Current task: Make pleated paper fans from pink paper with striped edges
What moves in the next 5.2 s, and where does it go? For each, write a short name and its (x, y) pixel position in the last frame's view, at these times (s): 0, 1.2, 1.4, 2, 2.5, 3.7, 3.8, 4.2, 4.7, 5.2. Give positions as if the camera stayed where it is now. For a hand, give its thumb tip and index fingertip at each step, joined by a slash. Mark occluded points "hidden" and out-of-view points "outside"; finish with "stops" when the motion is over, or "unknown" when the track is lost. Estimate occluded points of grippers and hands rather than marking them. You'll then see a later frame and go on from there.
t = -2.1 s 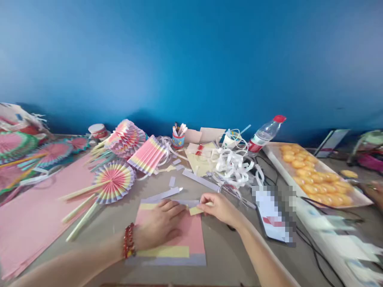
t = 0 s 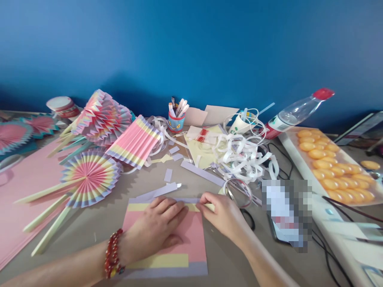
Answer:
pink paper sheet with yellow and lavender striped edges: (165, 235) (166, 235) (165, 235) (164, 238) (162, 242) (158, 241) (156, 242) (156, 243) (156, 246) (157, 246)
short yellow paper strip: (197, 207) (198, 207) (198, 208) (199, 209) (201, 211) (198, 210) (196, 212) (196, 219) (192, 220) (191, 219)
left hand: (181, 241)/(187, 210) (181, 241)/(187, 210) (181, 241)/(186, 211) (178, 225)/(186, 211) (187, 240)/(196, 221) (189, 210)/(195, 210) (187, 211)/(197, 205) (188, 213)/(196, 215) (186, 214)/(190, 218) (187, 216)/(189, 219)
right hand: (202, 204)/(204, 208) (201, 204)/(203, 207) (203, 204)/(205, 202) (206, 206)/(206, 204) (206, 208)/(206, 205) (199, 205)/(200, 204) (203, 204)/(201, 205) (206, 226)/(202, 226) (204, 225)/(199, 222) (207, 224)/(198, 221)

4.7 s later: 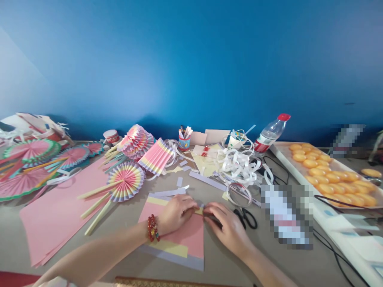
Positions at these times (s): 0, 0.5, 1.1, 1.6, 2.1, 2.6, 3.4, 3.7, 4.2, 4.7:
left hand: (195, 206)/(198, 211) (195, 207)/(198, 212) (195, 208)/(201, 214) (194, 209)/(202, 212) (194, 208)/(202, 212) (193, 208)/(202, 212) (193, 208)/(201, 212) (193, 208)/(200, 212) (193, 208)/(199, 212) (194, 219)/(200, 192)
right hand: (210, 216)/(205, 214) (211, 214)/(205, 212) (216, 212)/(205, 210) (215, 213)/(203, 210) (215, 215)/(202, 209) (214, 216)/(202, 210) (215, 216)/(202, 209) (212, 217)/(202, 210) (214, 221)/(200, 211) (205, 223)/(204, 195)

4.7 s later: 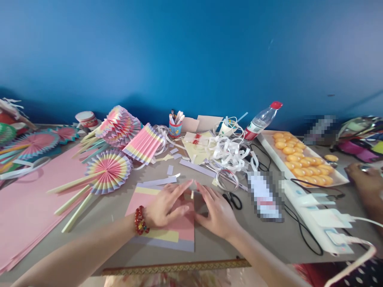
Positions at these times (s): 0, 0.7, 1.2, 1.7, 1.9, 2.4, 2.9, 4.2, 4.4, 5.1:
pink paper sheet with yellow and lavender striped edges: (160, 216) (161, 216) (160, 216) (159, 215) (159, 215) (166, 219) (163, 221) stops
short yellow paper strip: (192, 195) (202, 201) (202, 201) (204, 205) (211, 209) (208, 219) (207, 234) (198, 234) stops
left hand: (186, 207)/(193, 181) (188, 201)/(192, 199) (187, 198)/(191, 198) (182, 200)/(191, 198) (181, 199)/(191, 198) (186, 210)/(193, 207) (176, 245)/(185, 241) (176, 244)/(187, 237) stops
right hand: (196, 210)/(195, 184) (209, 200)/(208, 200) (209, 200)/(207, 201) (212, 203)/(210, 205) (219, 206)/(216, 207) (215, 217)/(210, 217) (210, 229)/(210, 232) (202, 230)/(202, 235) stops

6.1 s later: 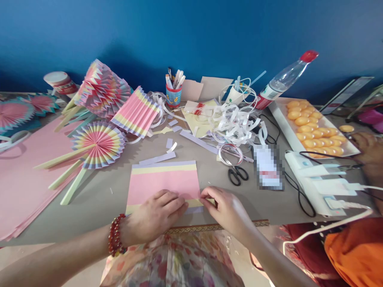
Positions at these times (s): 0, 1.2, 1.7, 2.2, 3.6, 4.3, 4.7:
left hand: (177, 214)/(187, 206) (191, 233)/(196, 214) (188, 223)/(199, 207) (187, 221)/(200, 204) (189, 223)/(197, 207) stops
right hand: (205, 199)/(203, 202) (212, 203)/(206, 197) (208, 212)/(202, 203) (211, 212)/(200, 203) (210, 212)/(200, 204) (211, 212)/(199, 202) (212, 209)/(199, 199)

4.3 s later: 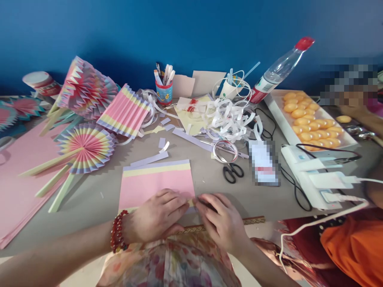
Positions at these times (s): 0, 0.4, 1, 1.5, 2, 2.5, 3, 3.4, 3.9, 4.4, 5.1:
short yellow paper strip: (191, 203) (192, 201) (192, 203) (198, 201) (199, 202) (200, 201) (200, 201) (199, 202) (207, 204) (212, 192) hidden
left hand: (182, 225)/(189, 207) (182, 226)/(190, 207) (182, 225)/(192, 205) (181, 219)/(195, 199) (186, 213)/(194, 202) (188, 211)/(191, 205) (186, 214)/(186, 210) (186, 214)/(188, 208) (185, 215)/(187, 207) (187, 213)/(194, 208) (142, 192)/(151, 185)
right hand: (206, 212)/(194, 202) (206, 209)/(193, 199) (206, 213)/(196, 203) (202, 201)/(194, 193) (208, 198)/(204, 197) (207, 197)/(204, 198) (208, 199)/(203, 201) (207, 199)/(204, 200) (214, 201)/(210, 203) (222, 193)/(215, 190) (192, 151)/(183, 142)

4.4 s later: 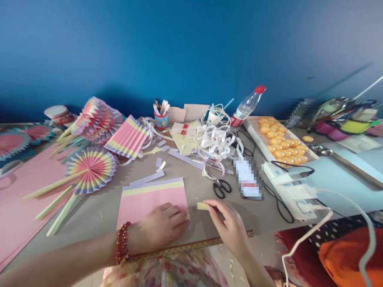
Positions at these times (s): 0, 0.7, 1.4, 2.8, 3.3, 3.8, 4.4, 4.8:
pink paper sheet with yellow and lavender striped edges: (154, 214) (154, 208) (165, 204) (162, 188) (168, 192) (166, 188) (165, 187) (168, 190)
left hand: (182, 230)/(188, 224) (140, 209)/(149, 201) (146, 194)/(153, 178) (136, 191)/(130, 168) (143, 187)/(137, 197) (143, 184)/(136, 193) (145, 181)/(144, 186) (138, 177)/(141, 167)
right hand: (212, 207)/(206, 205) (185, 169)/(177, 161) (195, 187)/(184, 191) (192, 192)/(189, 178) (185, 186)/(188, 189) (186, 184)/(187, 180) (186, 184)/(184, 185) (188, 179)/(192, 190)

